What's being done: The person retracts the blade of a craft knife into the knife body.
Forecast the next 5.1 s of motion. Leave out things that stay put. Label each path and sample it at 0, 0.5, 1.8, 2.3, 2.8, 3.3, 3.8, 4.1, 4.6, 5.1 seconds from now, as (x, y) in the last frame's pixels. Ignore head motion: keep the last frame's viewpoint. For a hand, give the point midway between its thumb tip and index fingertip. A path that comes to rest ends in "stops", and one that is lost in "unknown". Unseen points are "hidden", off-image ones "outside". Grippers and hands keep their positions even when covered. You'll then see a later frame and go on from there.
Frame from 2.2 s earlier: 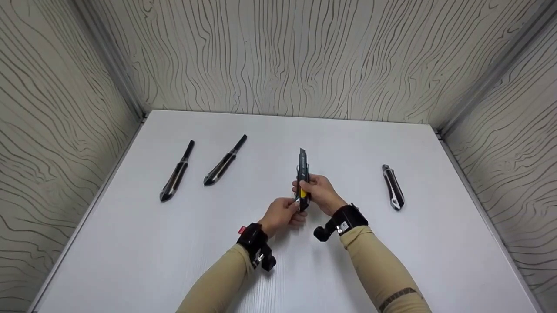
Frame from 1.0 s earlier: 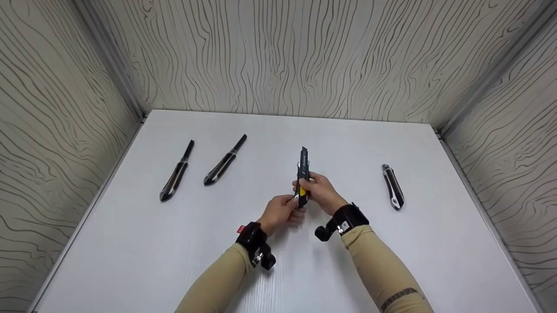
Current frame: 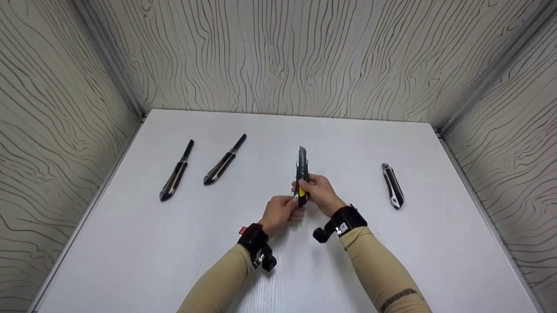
black and yellow craft knife: (302, 179) (300, 180) (300, 180) (302, 179) (314, 182) (331, 184) (349, 187) (357, 188) (371, 189) (373, 188)
left hand: (307, 209) (305, 211) (305, 211) (308, 211) (322, 214) (337, 216) (355, 221) (361, 222) (356, 221) (341, 216)
right hand: (305, 187) (304, 189) (303, 192) (305, 193) (319, 193) (336, 197) (356, 200) (364, 202) (378, 203) (381, 201)

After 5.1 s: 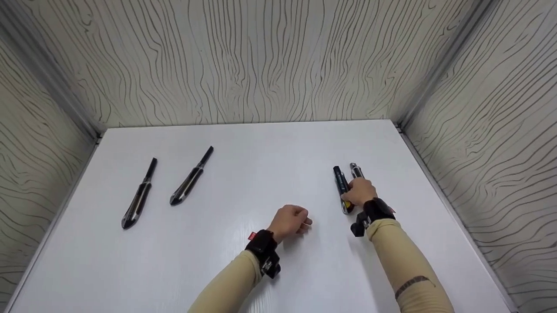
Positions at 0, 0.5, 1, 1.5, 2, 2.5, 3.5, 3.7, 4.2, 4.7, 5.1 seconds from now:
silver and black craft knife: (187, 185) (187, 185) (187, 185) (187, 185) (187, 185) (187, 184) (189, 180) (189, 176) (220, 177) (261, 182) (276, 186)
left hand: (315, 221) (305, 222) (290, 218) (250, 205) (195, 202) (189, 203) (192, 201) (193, 197) (224, 199) (263, 204) (277, 210)
right hand: (352, 201) (354, 197) (357, 197) (329, 191) (285, 196) (266, 201) (272, 200) (272, 199) (277, 195) (288, 186) (288, 185)

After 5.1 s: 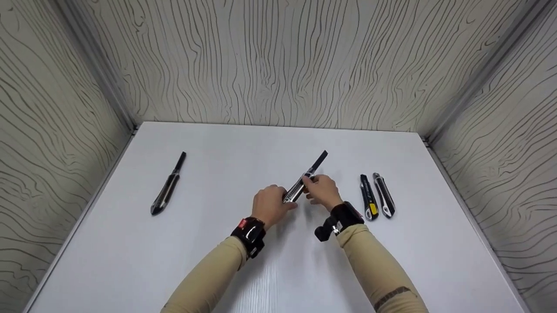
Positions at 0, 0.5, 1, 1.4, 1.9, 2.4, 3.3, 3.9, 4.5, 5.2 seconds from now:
silver and black craft knife: (298, 188) (300, 190) (303, 194) (303, 197) (304, 198) (303, 199) stops
left hand: (297, 211) (302, 213) (302, 214) (306, 222) (309, 224) (309, 227) (308, 227) (307, 227) (307, 226) (306, 223)

